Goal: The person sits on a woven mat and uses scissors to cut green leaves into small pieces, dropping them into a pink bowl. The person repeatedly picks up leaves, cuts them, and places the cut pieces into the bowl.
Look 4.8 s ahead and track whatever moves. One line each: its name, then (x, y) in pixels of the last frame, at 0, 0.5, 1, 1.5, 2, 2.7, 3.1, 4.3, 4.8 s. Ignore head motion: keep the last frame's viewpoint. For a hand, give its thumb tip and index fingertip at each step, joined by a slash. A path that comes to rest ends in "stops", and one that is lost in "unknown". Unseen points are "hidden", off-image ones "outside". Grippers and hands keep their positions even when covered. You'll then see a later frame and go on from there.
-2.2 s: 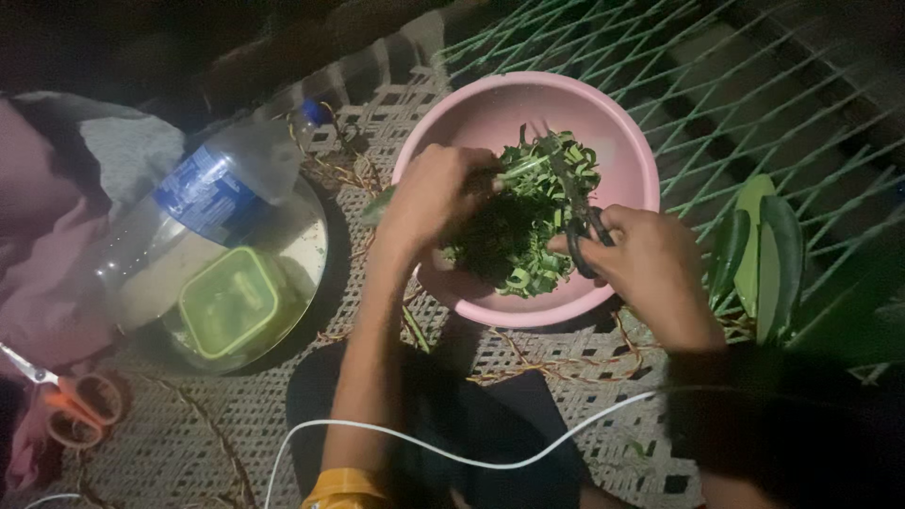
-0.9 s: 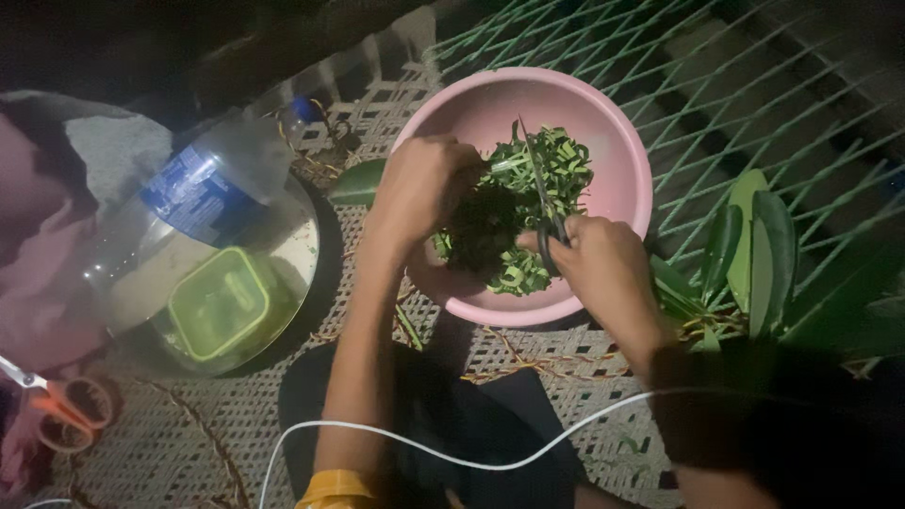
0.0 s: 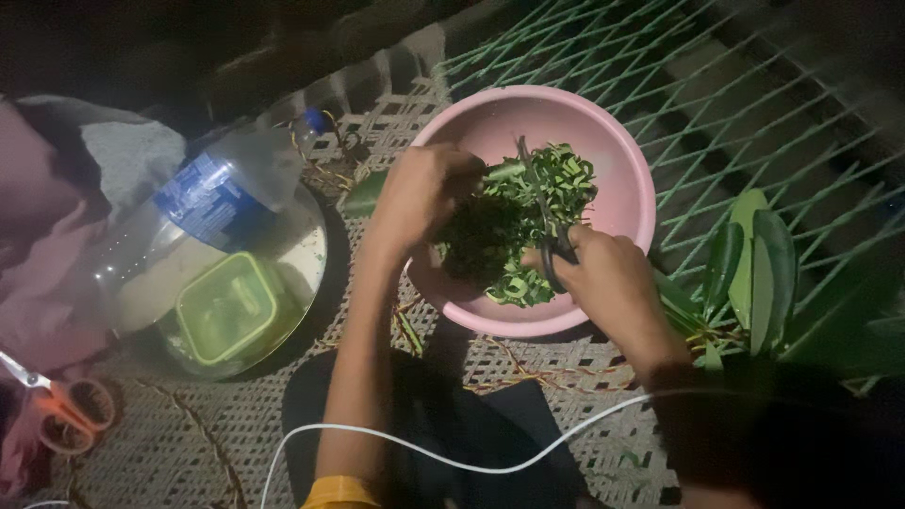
black-handled scissors: (547, 223) (545, 226) (539, 234) (542, 228) (528, 238) stops
long green leaf: (441, 181) (445, 185) (450, 188) (451, 188) (468, 197) (476, 199) (474, 200) (476, 195) (479, 192)
left hand: (448, 193)/(478, 167) (467, 196)/(485, 170) (482, 205)/(489, 180) (475, 189)/(484, 169) (488, 197)/(491, 189) (483, 203)/(492, 190) (474, 204)/(481, 193) (483, 197)/(487, 186) (487, 192)/(490, 187)
right hand: (528, 260)/(565, 271) (519, 258)/(566, 271) (510, 276)/(562, 280) (517, 269)/(563, 275) (498, 282)/(557, 264) (504, 278)/(563, 273) (512, 285)/(572, 274) (509, 268)/(558, 269) (503, 276)/(551, 270)

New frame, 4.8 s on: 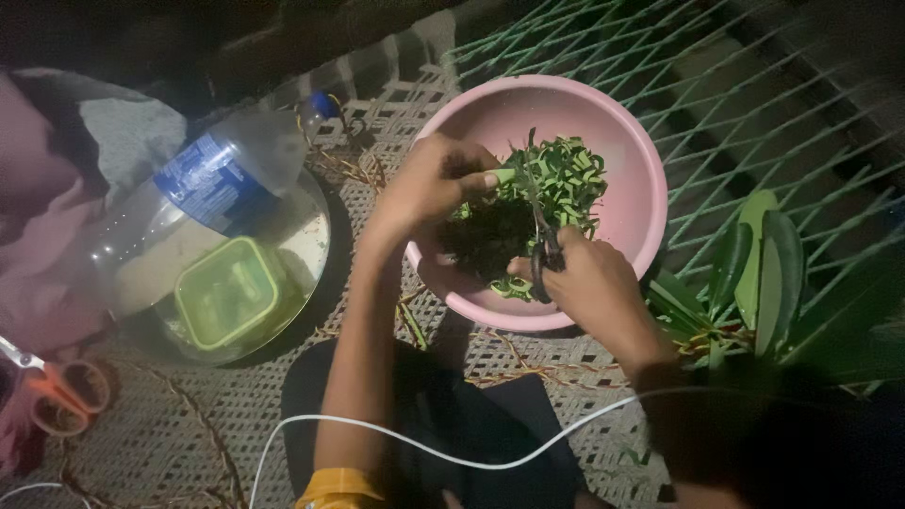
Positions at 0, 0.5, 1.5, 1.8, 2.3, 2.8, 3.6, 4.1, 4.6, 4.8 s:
black-handled scissors: (540, 230) (523, 234) (526, 230) (524, 233) (521, 237) stops
long green leaf: (486, 181) (486, 181) (482, 186) (482, 192) (485, 199) (487, 195) (481, 192) stops
left hand: (495, 181)/(498, 176) (489, 183)/(495, 180) (494, 191)/(494, 173) (484, 195)/(489, 181) (482, 202)/(475, 196) (482, 198)/(469, 200) (479, 191)/(467, 205) (479, 185)/(468, 200) (484, 183)/(482, 203) (481, 184)/(478, 206)
right hand: (509, 267)/(557, 263) (495, 269)/(541, 278) (501, 268)/(552, 268) (506, 270)/(562, 262) (497, 278)/(550, 281) (499, 274)/(548, 278) (497, 274)/(553, 279) (506, 271)/(539, 283) (494, 279)/(544, 284) (499, 272)/(545, 282)

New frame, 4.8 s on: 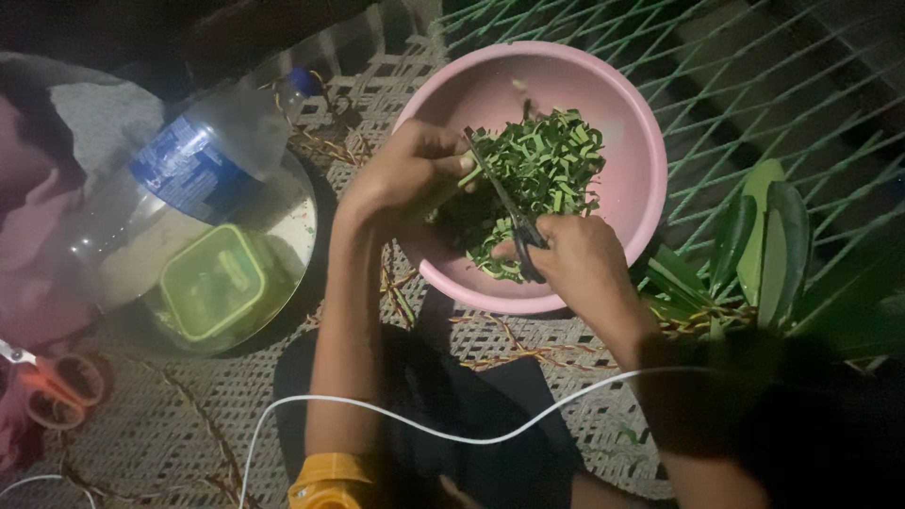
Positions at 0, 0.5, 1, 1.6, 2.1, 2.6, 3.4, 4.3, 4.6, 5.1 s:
long green leaf: (467, 170) (462, 172) (448, 185) (461, 165) (468, 157) (477, 166) (459, 161) (464, 155) (458, 155) (466, 162)
left hand: (472, 160)/(470, 183) (470, 168)/(476, 132) (460, 189)/(467, 155) (459, 164)/(463, 165) (463, 150)/(461, 170) (478, 162)/(464, 184) (461, 154)/(467, 168) (459, 155)/(461, 163) (456, 152)/(457, 165) (468, 159)/(463, 170)
right hand: (493, 251)/(541, 261) (494, 266)/(534, 273) (499, 250)/(532, 264) (496, 256)/(543, 269) (489, 266)/(541, 260) (486, 263)/(535, 259) (488, 271)/(539, 265) (495, 248)/(543, 259) (500, 237)/(549, 253) (489, 255)/(538, 254)

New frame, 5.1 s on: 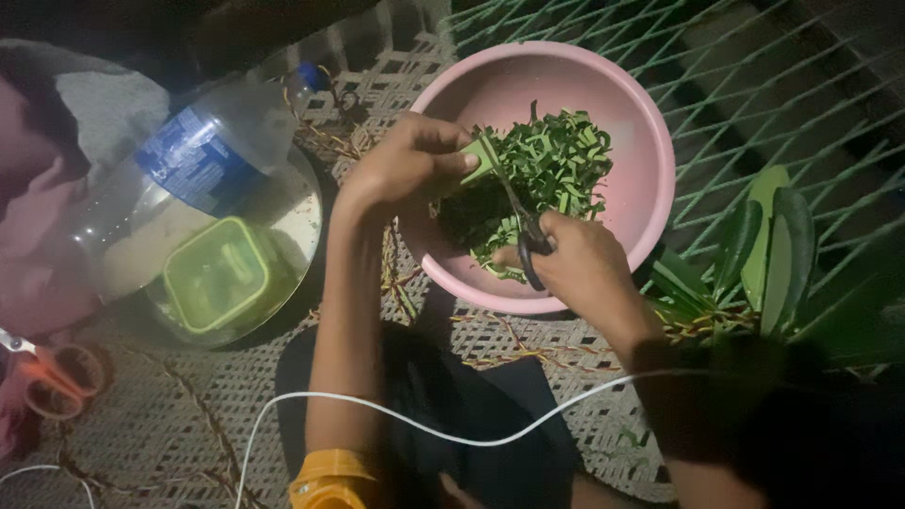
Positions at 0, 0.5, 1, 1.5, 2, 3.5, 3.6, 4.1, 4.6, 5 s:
left hand: (477, 160)/(472, 171) (470, 154)/(473, 164) (472, 161)/(476, 161) (468, 155)/(478, 159) (465, 176)/(471, 170) (476, 161)/(478, 162) (480, 161)/(478, 166) (472, 157)/(475, 159) (475, 148)/(475, 158) (482, 161)/(476, 168)
right hand: (495, 256)/(544, 257) (497, 268)/(546, 260) (504, 253)/(534, 260) (494, 272)/(546, 266) (499, 257)/(549, 260) (503, 272)/(547, 267) (498, 270)/(545, 266) (498, 252)/(547, 264) (498, 255)/(538, 271) (492, 267)/(540, 266)

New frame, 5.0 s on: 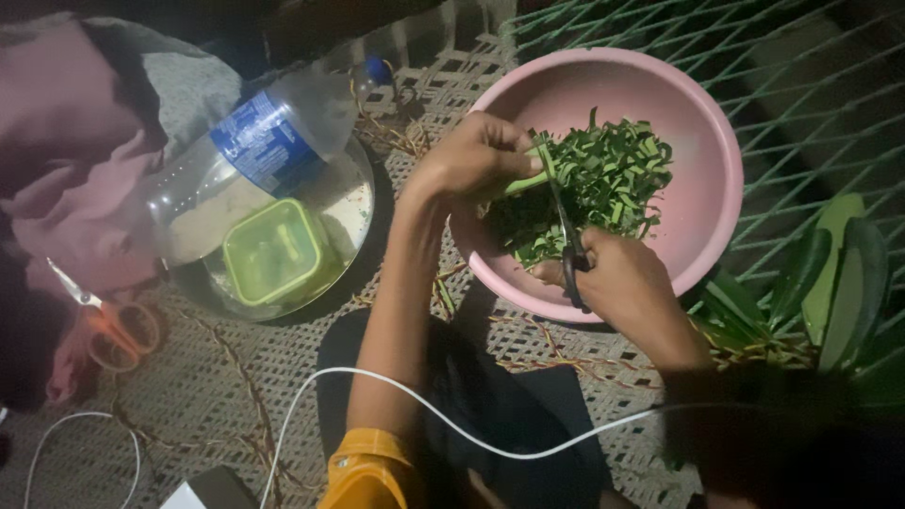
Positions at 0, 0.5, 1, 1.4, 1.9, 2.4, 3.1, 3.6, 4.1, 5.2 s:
black-handled scissors: (567, 233) (602, 220) (556, 223) (515, 225) (546, 231) (553, 226) (561, 223) (557, 224) (556, 229) (565, 222)
long green leaf: (529, 170) (567, 159) (551, 171) (467, 174) (502, 157) (510, 155) (512, 153) (510, 165) (514, 156) (518, 147)
left hand: (538, 165)/(531, 172) (564, 138)/(571, 133) (543, 154)/(552, 152) (470, 169)/(478, 169) (504, 149)/(505, 157) (514, 147)/(517, 154) (502, 158)/(513, 150) (513, 156)/(515, 168) (514, 136)/(522, 156) (514, 151)/(521, 153)
right hand: (538, 271)/(585, 275) (555, 251)/(600, 263) unknown

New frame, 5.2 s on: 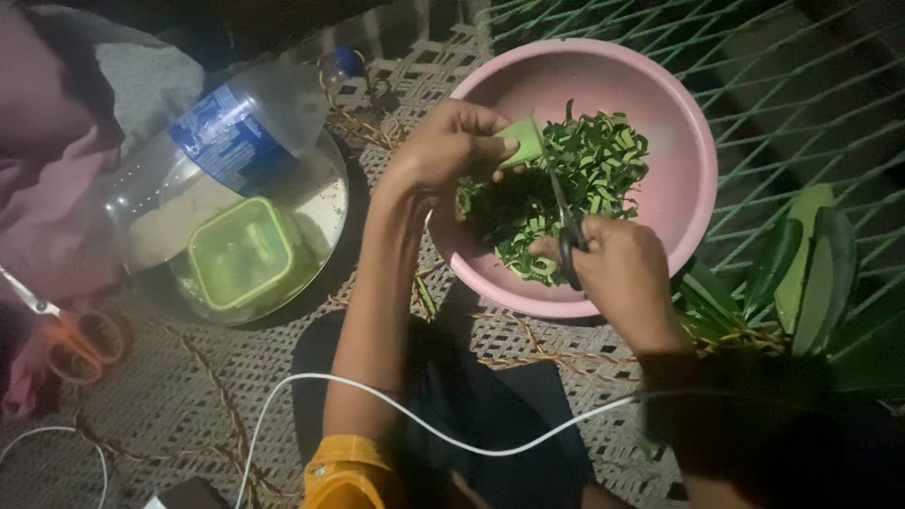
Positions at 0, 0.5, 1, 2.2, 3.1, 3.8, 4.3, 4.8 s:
long green leaf: (518, 143) (518, 138) (514, 142) (520, 141) (515, 142) (517, 140) (519, 124) (522, 132)
left hand: (513, 147)/(520, 149) (510, 143)/(519, 145) (512, 146)/(522, 139) (519, 150)/(521, 141) (522, 153)/(524, 123) (517, 156)/(521, 138) (528, 132)/(535, 122) (532, 142)/(532, 128)
right hand: (530, 247)/(576, 265) (529, 257)/(568, 271) (529, 248)/(575, 263) (526, 246)/(571, 261) (526, 254)/(558, 269) (517, 262)/(574, 258) (535, 235)/(583, 258) (517, 248)/(572, 255)

